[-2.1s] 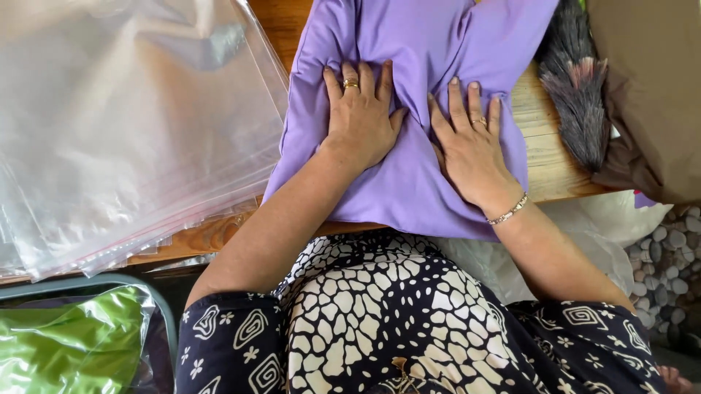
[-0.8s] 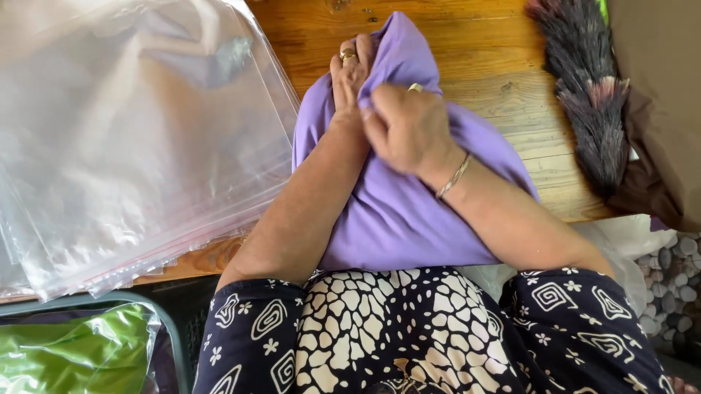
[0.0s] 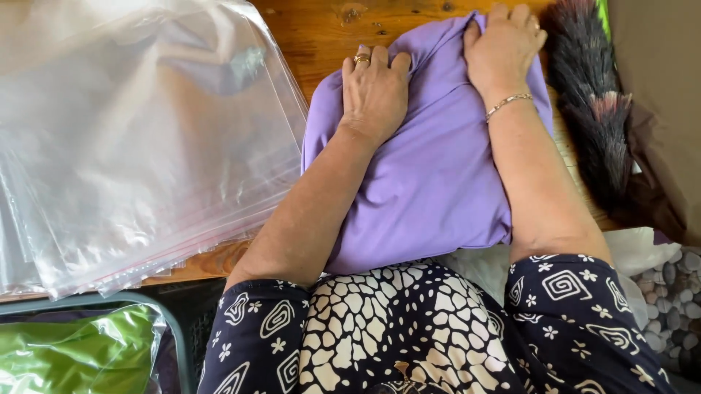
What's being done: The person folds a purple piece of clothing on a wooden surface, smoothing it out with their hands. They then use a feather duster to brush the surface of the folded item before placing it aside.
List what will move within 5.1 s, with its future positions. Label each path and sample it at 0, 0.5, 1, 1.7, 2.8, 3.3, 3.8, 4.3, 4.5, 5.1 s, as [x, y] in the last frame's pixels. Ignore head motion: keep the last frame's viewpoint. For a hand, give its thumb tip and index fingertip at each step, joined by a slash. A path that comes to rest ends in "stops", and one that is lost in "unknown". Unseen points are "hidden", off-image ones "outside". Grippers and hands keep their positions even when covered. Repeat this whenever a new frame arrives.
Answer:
purple fabric cushion: [425, 148] [410, 151] [409, 155] [407, 156] [435, 126] [436, 149] [433, 150] [430, 144] [451, 136] [448, 139]
dark feather duster: [594, 107] [594, 107] [594, 107] [594, 107] [594, 107] [594, 107] [588, 82] [420, 149] [536, 93] [588, 83]
left hand: [394, 72]/[400, 67] [403, 73]/[394, 29] [403, 77]/[388, 33] [393, 76]/[381, 38] unknown
right hand: [475, 22]/[497, 16] [408, 72]/[417, 72] [383, 92]/[401, 85] [391, 107]/[402, 93] [496, 119]/[543, 62] [488, 210]/[484, 175] [598, 144]/[609, 134] [495, 219]/[482, 195] [572, 175]/[573, 146] [580, 148]/[594, 139]

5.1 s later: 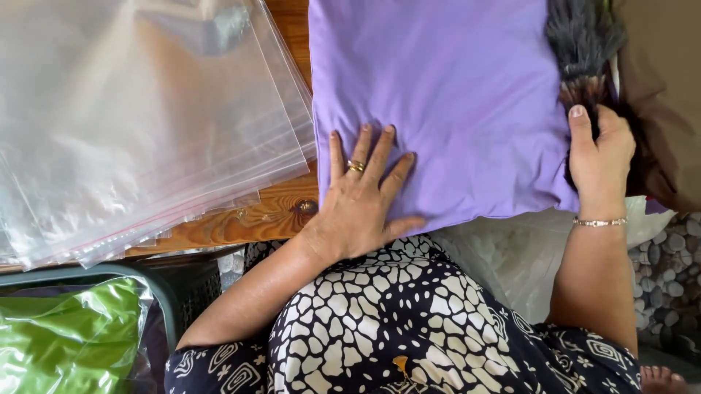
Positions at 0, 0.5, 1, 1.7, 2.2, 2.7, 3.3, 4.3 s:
purple fabric cushion: [440, 98] [457, 114] [429, 100] [417, 109] [418, 135] [419, 125] [418, 129] [415, 131]
dark feather duster: [583, 44] [505, 126] [400, 124] [566, 87] [428, 113] [583, 27] [533, 17] [468, 105]
left hand: [420, 217]/[417, 151] [377, 65]/[384, 52] [419, 189]/[390, 128] [377, 150]/[397, 149] [453, 195]/[451, 137] [445, 195]/[444, 137] [445, 194]/[441, 136] [446, 195]/[434, 139]
right hand: [573, 113]/[587, 105] [527, 223]/[532, 190] [485, 189]/[473, 167] [547, 186]/[561, 160] [525, 185]/[521, 169] [590, 93]/[597, 78] [560, 82]/[562, 70] [529, 183]/[521, 156]

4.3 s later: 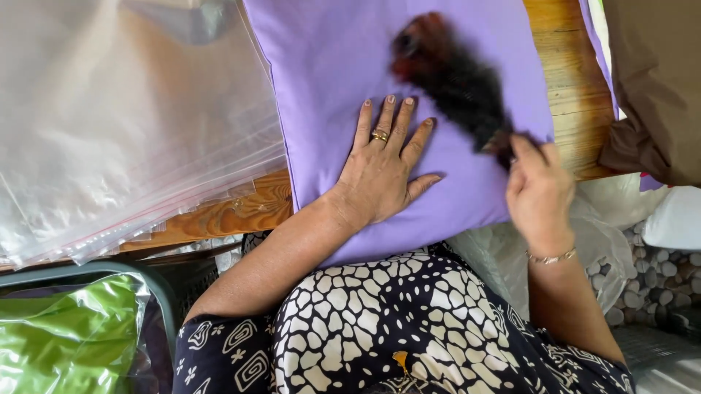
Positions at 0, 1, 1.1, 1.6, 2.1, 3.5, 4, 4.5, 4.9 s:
purple fabric cushion: [407, 115] [440, 91] [414, 103] [408, 105] [409, 104] [406, 105] [403, 111] [398, 107] [401, 113]
dark feather duster: [460, 88] [668, 14] [625, 19] [491, 32] [389, 100] [377, 115] [360, 49] [494, 19] [458, 78]
left hand: [442, 177]/[428, 123] [413, 144]/[398, 152] [438, 179]/[410, 180] [408, 123]/[389, 67] [405, 123]/[378, 107] [397, 132]/[377, 106] [404, 120]/[388, 73] [406, 114]/[367, 51] [404, 116]/[369, 65]
right hand: [523, 163]/[514, 137] [639, 4]/outside outside/[601, 1] [532, 112]/[526, 80] [480, 136]/[463, 109] [492, 154]/[472, 129] [473, 101]/[449, 71] [532, 103]/[542, 73] [512, 161]/[509, 134]

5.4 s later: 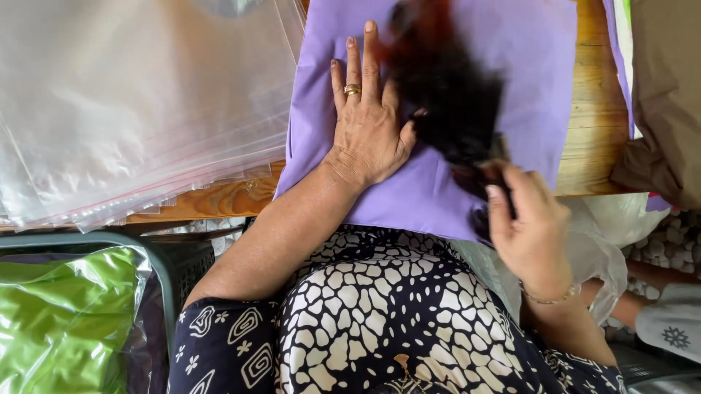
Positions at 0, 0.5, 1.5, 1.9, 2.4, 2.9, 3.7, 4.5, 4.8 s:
purple fabric cushion: [433, 109] [429, 110] [435, 106] [433, 103] [428, 108] [420, 99] [462, 131] [455, 128] [454, 124]
dark feather duster: [449, 93] [599, 40] [427, 59] [582, 12] [602, 34] stops
left hand: [432, 108]/[402, 68] [434, 106]/[402, 71] [419, 105]/[381, 60] [427, 101]/[395, 59] [390, 86]/[336, 38] [371, 79]/[344, 36] [455, 123]/[449, 59] [445, 157]/[436, 101] [443, 158]/[439, 104]
right hand: [504, 184]/[509, 163] [588, 134]/[599, 106] [501, 128]/[486, 96] [585, 86]/[596, 66] [540, 63]/[550, 79] [510, 82]/[492, 72] [486, 165]/[523, 105] [428, 92]/[442, 32] [464, 53]/[486, 14]

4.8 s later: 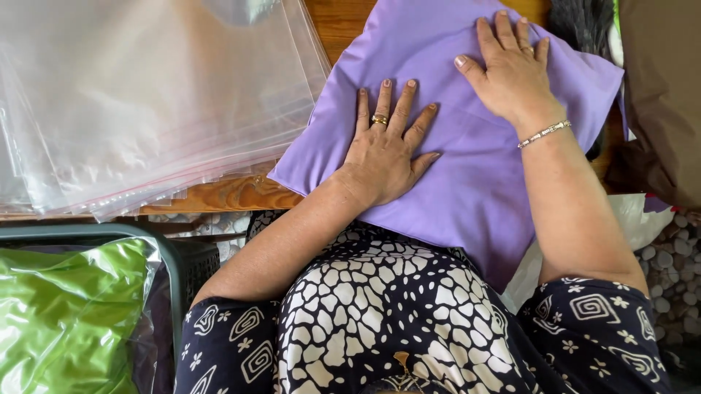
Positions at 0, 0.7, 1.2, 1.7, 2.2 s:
left hand: [441, 154]/[436, 103] [439, 153]/[428, 106] [394, 130]/[390, 106] [280, 114]/[248, 72] [233, 85]/[205, 57]
right hand: [460, 55]/[480, 19] [420, 63]/[438, 20] [427, 60]/[442, 22] stops

